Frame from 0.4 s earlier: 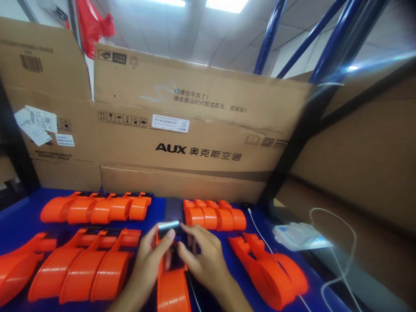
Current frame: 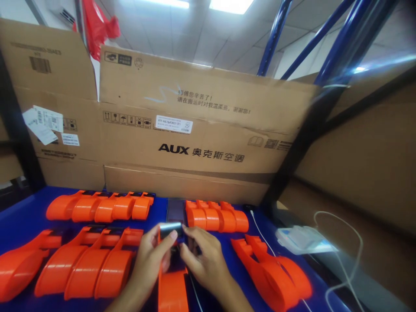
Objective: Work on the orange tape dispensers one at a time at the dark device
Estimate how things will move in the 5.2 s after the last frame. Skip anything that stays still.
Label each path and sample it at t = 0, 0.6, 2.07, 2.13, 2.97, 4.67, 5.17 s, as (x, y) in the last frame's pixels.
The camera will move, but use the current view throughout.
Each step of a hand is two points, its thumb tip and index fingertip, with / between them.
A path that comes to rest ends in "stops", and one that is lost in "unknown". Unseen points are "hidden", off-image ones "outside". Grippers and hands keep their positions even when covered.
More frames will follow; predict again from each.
orange tape dispenser: (172, 282) (178, 279) (174, 282) (175, 282) (163, 280) hidden hidden
black plastic blade guard: (170, 229) (169, 229) (169, 229) (169, 229) (183, 221) hidden hidden
small metal blade: hidden hidden (168, 223) (168, 223) (161, 220) (195, 215) (178, 227)
left hand: (176, 231)/(173, 237) (179, 229)/(178, 230) (171, 226)/(170, 238) (171, 226)/(171, 238) (155, 215)/(169, 244) unknown
right hand: (184, 241)/(180, 229) (188, 242)/(179, 221) (203, 234)/(199, 235) (203, 237)/(198, 236) (190, 229)/(186, 218) (196, 216)/(196, 220) (182, 226)/(177, 231)

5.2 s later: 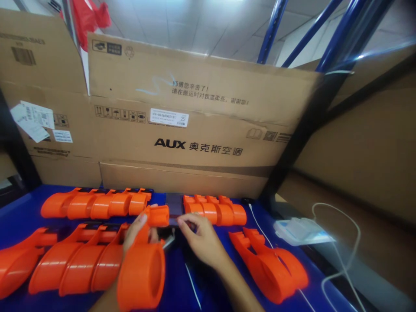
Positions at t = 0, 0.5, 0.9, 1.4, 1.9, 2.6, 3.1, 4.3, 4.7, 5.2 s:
orange tape dispenser: hidden (163, 246) (169, 232) (159, 204) stops
orange tape dispenser: (138, 202) (138, 202) (138, 202) (139, 203) (139, 204) (139, 186) (191, 241) (180, 259) (180, 261) (170, 256)
black plastic blade guard: hidden hidden hidden hidden hidden hidden (192, 192) (182, 205) (183, 207) (175, 200)
right hand: (178, 221)/(174, 226) (177, 269)/(172, 221) (184, 238)/(183, 208) (209, 208)/(201, 206) (214, 207)/(203, 208) (211, 208)/(201, 211) (200, 211)/(195, 220) (190, 220)/(180, 223) (191, 222)/(184, 227) (183, 227)/(178, 220)

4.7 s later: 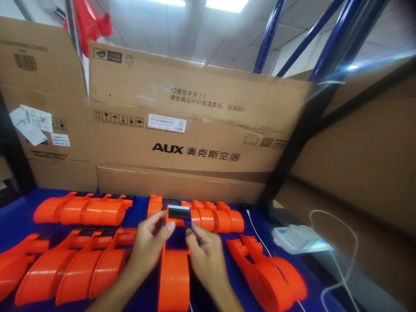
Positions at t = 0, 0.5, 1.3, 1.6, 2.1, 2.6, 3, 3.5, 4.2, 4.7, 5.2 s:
orange tape dispenser: (174, 270) (163, 265) (149, 257) (169, 270) (167, 273) (168, 276) (165, 274) (172, 276) (166, 278) (160, 282) (164, 278)
black plastic blade guard: (179, 213) (171, 206) (160, 197) (175, 213) (174, 218) (173, 222) (169, 215) (170, 221) (169, 221) (170, 225) (167, 220)
right hand: (187, 228)/(180, 234) (178, 234)/(174, 227) (185, 224)/(182, 214) (188, 227)/(187, 210) (184, 231)/(185, 212) (184, 234)/(178, 222) (182, 235)/(176, 214) (187, 235)/(178, 218) (182, 236)/(179, 221) (192, 229)/(185, 235) (202, 239)/(198, 241)

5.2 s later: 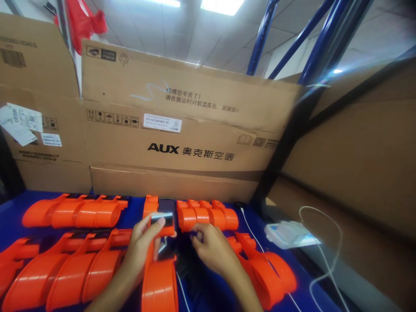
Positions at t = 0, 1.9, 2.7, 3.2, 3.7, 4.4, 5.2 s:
orange tape dispenser: (159, 277) hidden (165, 280) (150, 277) (122, 261) (150, 253) (142, 225)
small metal blade: (162, 214) hidden (179, 221) (184, 217) (182, 217) hidden hidden
right hand: (198, 237)/(193, 239) (192, 239)/(183, 238) (188, 224)/(183, 224) (193, 220)/(190, 222) (192, 223)/(188, 222) (167, 265)/(167, 219) (208, 245)/(180, 213)

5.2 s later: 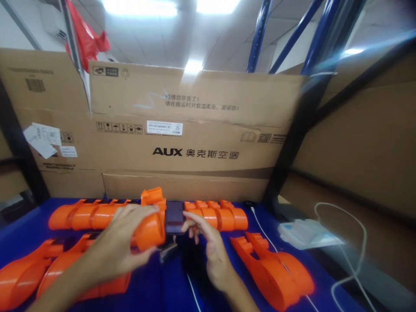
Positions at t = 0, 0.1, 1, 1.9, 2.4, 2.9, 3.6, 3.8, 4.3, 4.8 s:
orange tape dispenser: (149, 225) (137, 212) (141, 212) stops
orange tape dispenser: (122, 208) (122, 209) (120, 217) (145, 244) (186, 274) (176, 270) (170, 276) (173, 271) (161, 266) (149, 261)
black plastic blade guard: hidden hidden hidden (157, 195) (182, 213) (179, 212) (176, 216) (169, 210) (164, 210) (158, 209)
left hand: (150, 244)/(158, 209) (138, 226)/(147, 198) (120, 219)/(135, 200) (142, 255)/(155, 213) (174, 253)/(164, 211) (178, 216)/(179, 209) (174, 221)/(175, 220) (167, 216)/(167, 213) unknown
right hand: (211, 243)/(185, 214) (218, 235)/(187, 213) (223, 227)/(194, 215) (199, 220)/(190, 220) (188, 224)/(187, 237) (187, 225)/(188, 235) (186, 231)/(185, 242) (184, 228)/(183, 237) (177, 244)/(172, 238) (176, 241)/(174, 241)

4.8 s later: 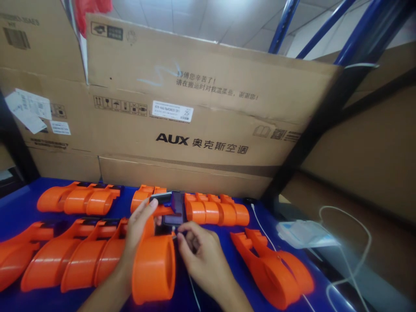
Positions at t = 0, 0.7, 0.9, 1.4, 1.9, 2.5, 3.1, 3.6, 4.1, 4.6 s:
orange tape dispenser: (154, 260) (173, 273) (172, 274) (171, 272) (172, 274) (163, 272) (165, 273) (173, 273) (153, 264) (164, 272)
black plastic blade guard: (161, 199) (178, 218) (178, 218) (174, 212) (174, 216) (169, 212) (170, 214) (186, 217) (198, 239) hidden
left hand: (159, 198)/(159, 203) (182, 218)/(182, 223) (182, 217)/(181, 224) (178, 213)/(180, 218) (181, 216)/(180, 221) (171, 209)/(173, 220) (174, 211)/(174, 218) (179, 216)/(179, 214) (163, 201)/(173, 205) (172, 210)/(172, 205)
right hand: (179, 233)/(175, 233) (191, 231)/(187, 215) (192, 231)/(186, 214) (189, 232)/(184, 207) (190, 233)/(184, 211) (216, 211)/(210, 214) (215, 222)/(209, 220) (193, 223)/(188, 211) (206, 240)/(199, 235) (205, 234)/(202, 239)

